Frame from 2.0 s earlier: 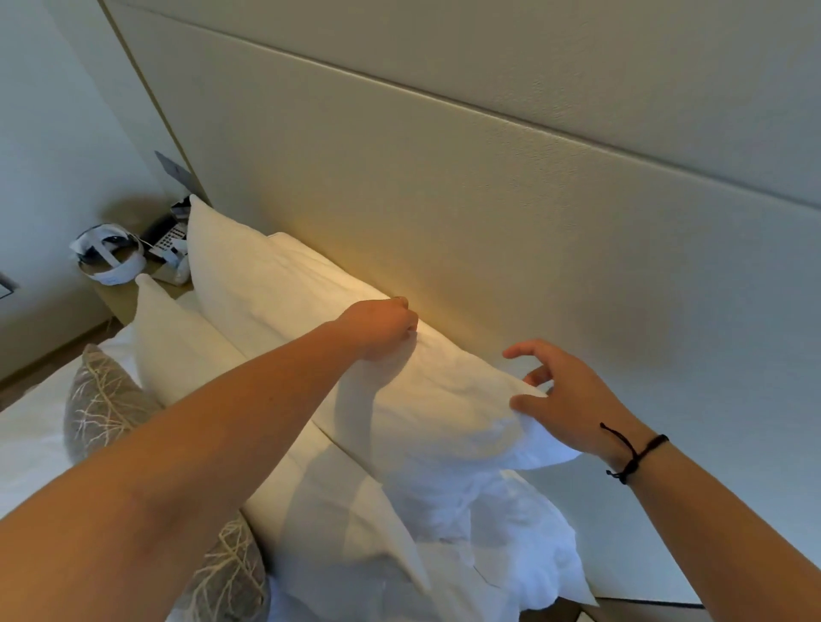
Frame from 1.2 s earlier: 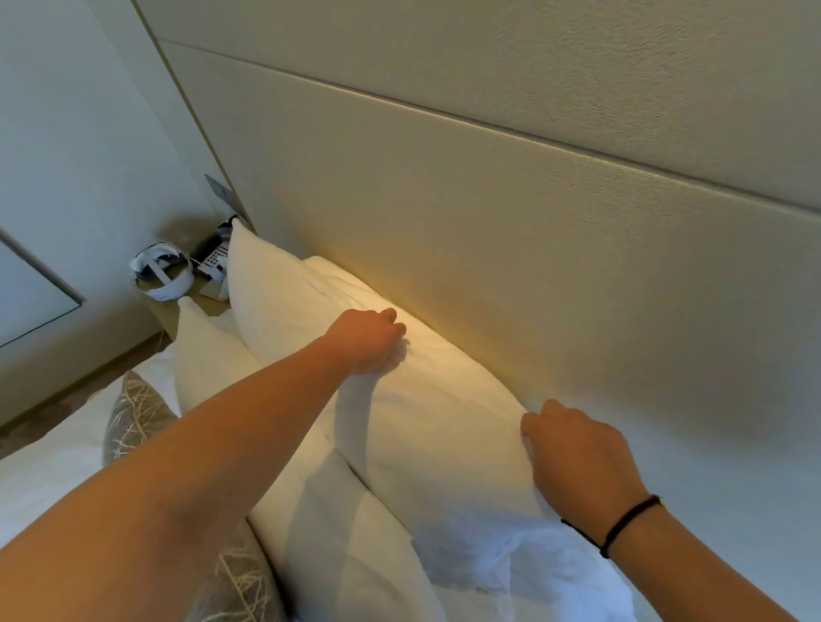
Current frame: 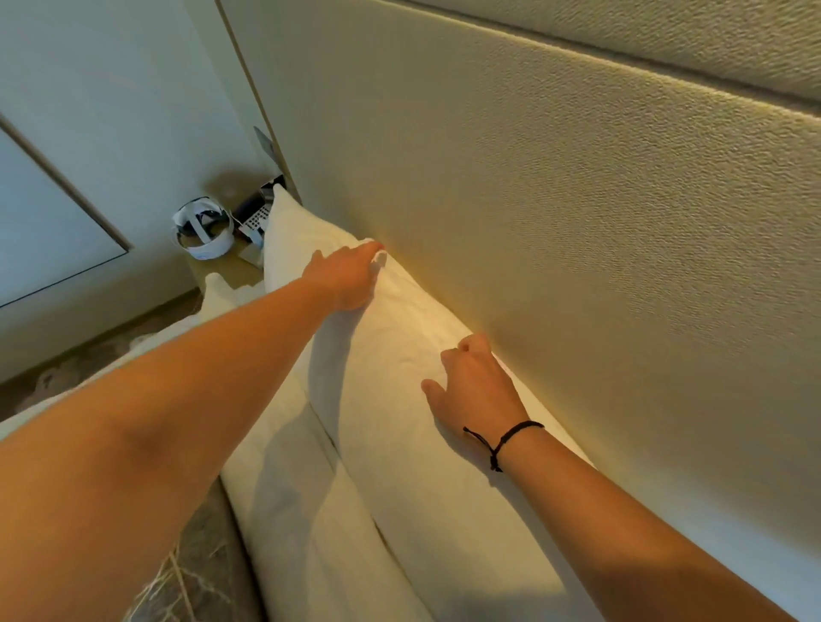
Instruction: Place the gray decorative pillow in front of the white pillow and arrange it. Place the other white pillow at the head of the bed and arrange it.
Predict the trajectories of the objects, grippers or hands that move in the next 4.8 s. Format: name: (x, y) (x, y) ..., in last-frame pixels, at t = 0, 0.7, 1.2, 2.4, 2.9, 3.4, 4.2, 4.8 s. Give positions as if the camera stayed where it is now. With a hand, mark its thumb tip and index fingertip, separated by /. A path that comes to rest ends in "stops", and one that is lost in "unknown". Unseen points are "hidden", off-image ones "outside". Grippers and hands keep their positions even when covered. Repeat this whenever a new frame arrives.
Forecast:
large white pillow: (404, 404) (433, 472) (433, 472) (433, 472) hidden hidden hidden hidden
gray branch-patterned pillow: (199, 577) outside outside outside hidden hidden hidden hidden
left hand: (373, 262)/(376, 251) outside/(117, 591) outside outside unknown
right hand: (428, 376)/(450, 385) outside outside outside unknown

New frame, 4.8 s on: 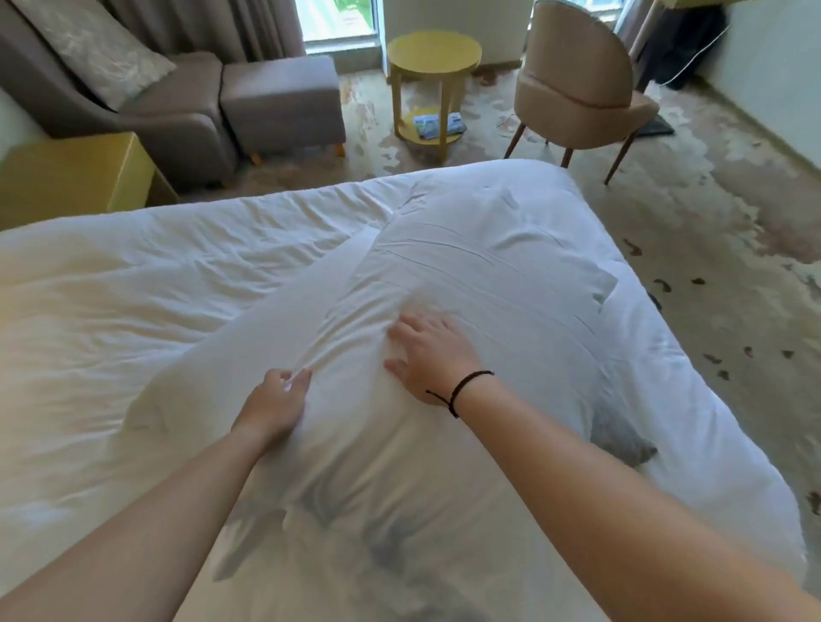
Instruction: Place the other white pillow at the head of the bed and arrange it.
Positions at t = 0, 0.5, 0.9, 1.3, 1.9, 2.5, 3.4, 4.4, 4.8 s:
large white pillow: (443, 391) (436, 368) (449, 357) (466, 366) (413, 407) (187, 486) outside outside outside
left hand: (306, 370)/(291, 379) (317, 372)/(304, 394) (332, 347)/(324, 368) (372, 355)/(347, 365) (298, 319)/(256, 363) outside/(8, 463) outside outside outside
right hand: (387, 356)/(390, 325) (369, 308)/(347, 304) (356, 313)/(373, 298) (409, 297)/(428, 299) (418, 220)/(445, 237) (131, 442)/(176, 393) outside outside outside

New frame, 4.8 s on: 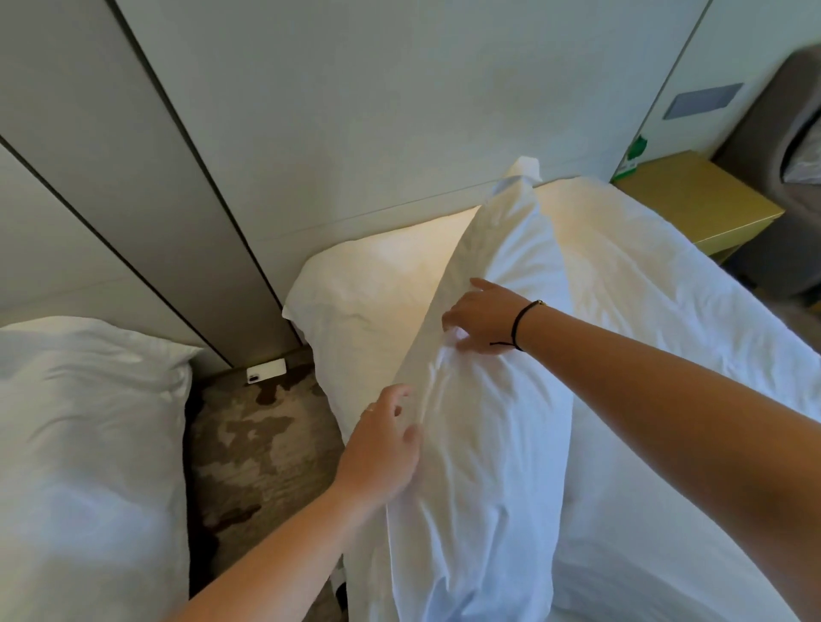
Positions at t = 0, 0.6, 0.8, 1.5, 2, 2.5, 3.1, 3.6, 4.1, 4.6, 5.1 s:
large white pillow: (475, 417) (471, 392) (452, 349) (355, 220) (376, 206) (410, 126) (464, 117) (445, 122) (425, 113) (481, 239) (481, 239)
left hand: (420, 417)/(412, 387) (415, 384)/(391, 398) (397, 315)/(378, 329) (335, 157)/(333, 164) (349, 152)/(341, 154) (394, 67)/(382, 77) (409, 145)/(404, 138) (359, 167)/(371, 153) (340, 132)/(345, 125) (418, 196)/(427, 193) (538, 422)/(547, 418)
right hand: (457, 343)/(446, 327) (467, 319)/(476, 323) (470, 266)/(475, 278) (425, 174)/(428, 195) (439, 171)/(444, 184) (492, 77)/(493, 94) (437, 124)/(464, 124) (412, 153)/(449, 163) (384, 139)/(425, 150) (435, 212)/(459, 224) (577, 546)/(588, 571)

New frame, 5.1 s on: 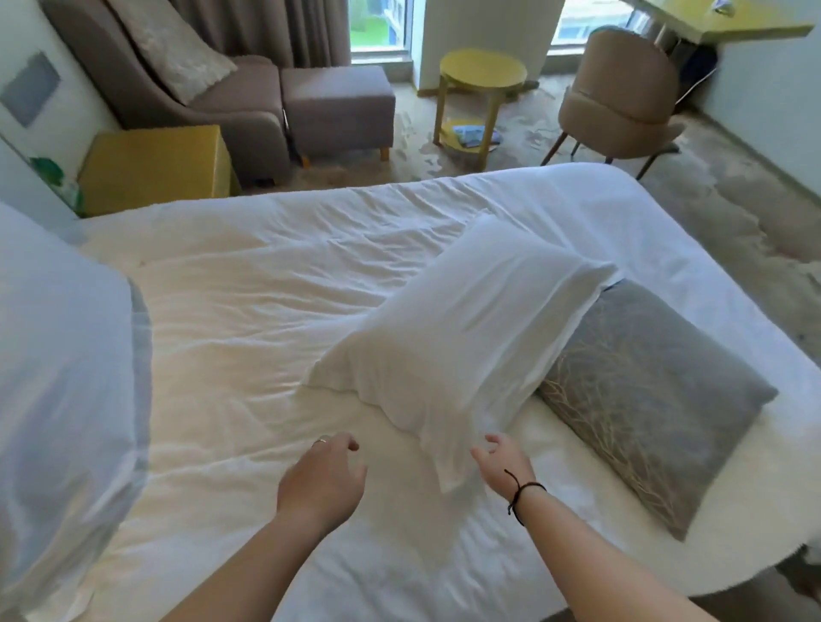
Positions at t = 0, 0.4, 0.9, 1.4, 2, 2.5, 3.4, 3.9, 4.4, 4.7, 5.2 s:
smaller white pillow: (468, 333) (471, 336) (477, 316) (474, 337) (454, 341) (450, 340) (311, 379) (266, 441) (256, 443) (248, 449) (258, 452)
left hand: (366, 456)/(361, 440) (436, 443)/(424, 421) (482, 428)/(462, 378) (397, 442)/(399, 410) (317, 433)/(331, 421) (311, 419)/(323, 411) (228, 287)/(229, 291) (235, 450)/(212, 483) (214, 500)/(192, 506) (215, 584)/(180, 582) outside
right hand: (470, 447)/(484, 440) (467, 424)/(469, 437) (470, 395)/(472, 405) (424, 423)/(414, 417) (480, 356)/(463, 314) (476, 330)/(471, 330) (257, 268)/(260, 257) (193, 385)/(229, 377) (244, 402)/(207, 413) (238, 420)/(203, 419) (219, 417)/(204, 424)

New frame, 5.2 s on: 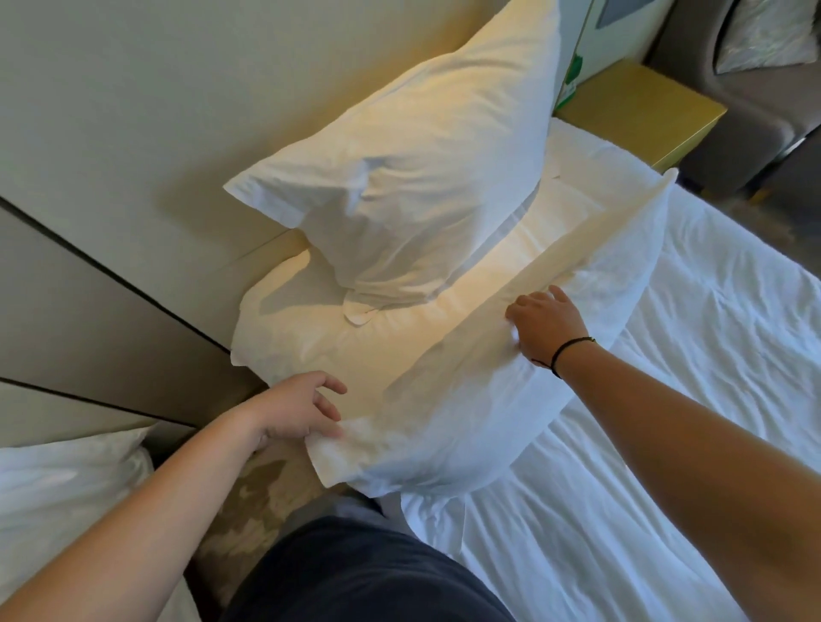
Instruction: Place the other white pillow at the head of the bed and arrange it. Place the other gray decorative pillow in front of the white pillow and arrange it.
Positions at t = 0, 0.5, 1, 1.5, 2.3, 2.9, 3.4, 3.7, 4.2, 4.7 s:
smaller white pillow: (500, 365) (521, 366) (525, 364) (536, 252) (536, 231) (522, 234) (503, 239) stops
left hand: (347, 431)/(349, 394) (455, 410)/(440, 415) (462, 341)/(437, 351) (450, 166)/(432, 175) (444, 223)/(445, 236) (420, 232)/(410, 213) (517, 393)/(532, 352) (657, 573)/(693, 533) outside outside
right hand: (527, 327)/(512, 318) (543, 331)/(539, 339) (574, 295)/(566, 291) (572, 121)/(562, 125) (432, 197)/(492, 188) (427, 211)/(471, 208) (574, 427)/(607, 429) outside outside outside

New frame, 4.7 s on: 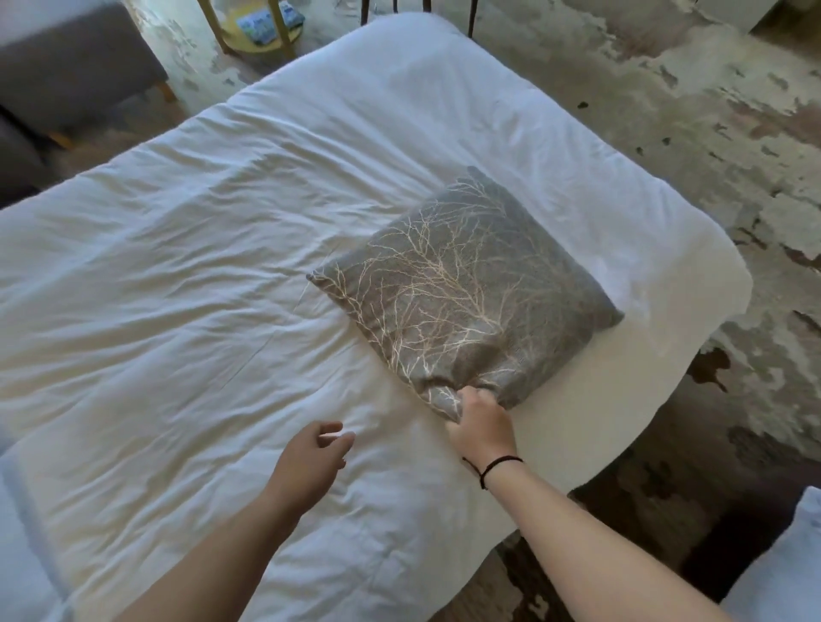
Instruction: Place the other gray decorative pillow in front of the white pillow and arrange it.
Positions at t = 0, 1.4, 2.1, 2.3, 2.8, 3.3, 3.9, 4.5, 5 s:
gray branch-patterned pillow: (464, 295) (124, 535) outside outside outside outside stops
left hand: (351, 433)/(343, 425) outside outside outside outside outside unknown
right hand: (454, 418)/(461, 405) outside outside outside outside outside outside outside outside

